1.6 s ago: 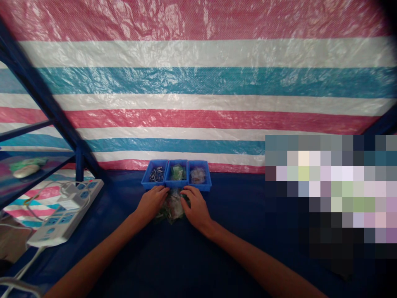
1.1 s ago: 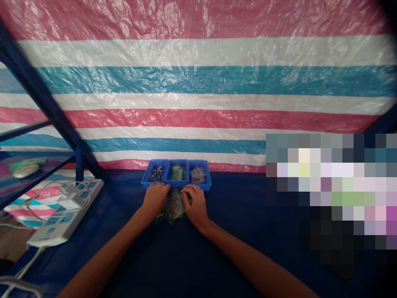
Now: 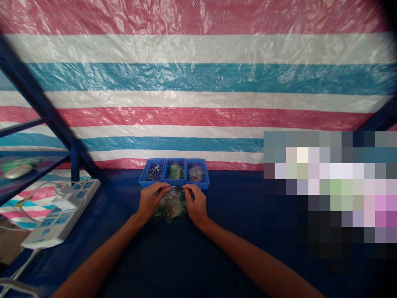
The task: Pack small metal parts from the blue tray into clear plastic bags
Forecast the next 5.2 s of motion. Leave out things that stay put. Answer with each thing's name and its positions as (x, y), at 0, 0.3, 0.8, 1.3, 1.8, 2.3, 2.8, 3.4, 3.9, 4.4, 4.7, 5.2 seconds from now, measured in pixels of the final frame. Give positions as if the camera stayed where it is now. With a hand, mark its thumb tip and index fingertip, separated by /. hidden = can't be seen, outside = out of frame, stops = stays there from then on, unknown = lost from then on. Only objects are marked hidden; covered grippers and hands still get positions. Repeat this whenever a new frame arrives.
left hand: (169, 189)/(169, 187) (168, 190)/(169, 187) (168, 191)/(170, 187) (169, 192)/(171, 188) (169, 192)/(170, 192) (170, 192)/(170, 193) (168, 192)/(168, 193) (168, 191)/(170, 186) (166, 188)/(168, 182) (171, 194)/(168, 174) (171, 193)/(167, 174) (171, 193)/(172, 193)
right hand: (188, 191)/(183, 190) (183, 193)/(178, 190) (180, 194)/(177, 190) (181, 194)/(179, 196) (183, 193)/(180, 191) (182, 193)/(179, 194) (183, 193)/(179, 190) (185, 191)/(179, 193) (186, 191)/(179, 193) (182, 193)/(176, 189) (180, 196)/(174, 195) (184, 192)/(180, 196)

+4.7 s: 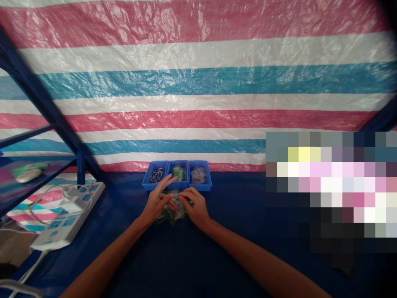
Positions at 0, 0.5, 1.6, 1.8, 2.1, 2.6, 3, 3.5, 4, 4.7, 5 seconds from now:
left hand: (174, 195)/(170, 176) (174, 195)/(175, 195) (173, 195)/(173, 192) (173, 197)/(174, 192) (172, 196)/(175, 194) (172, 195)/(173, 191) (172, 197)/(173, 191) (173, 196)/(175, 193) (171, 195)/(173, 191) (173, 197)/(174, 195) (173, 197)/(173, 198)

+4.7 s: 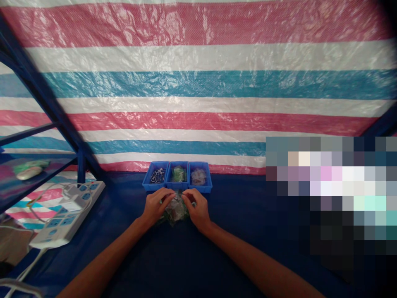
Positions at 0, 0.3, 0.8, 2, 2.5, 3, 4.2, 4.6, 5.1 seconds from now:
left hand: (173, 197)/(174, 195) (173, 197)/(174, 199) (174, 198)/(174, 198) (172, 196)/(175, 191) (170, 195)/(175, 191) (169, 194)/(172, 188) (172, 196)/(174, 188) (176, 197)/(178, 194) (169, 190)/(173, 190)

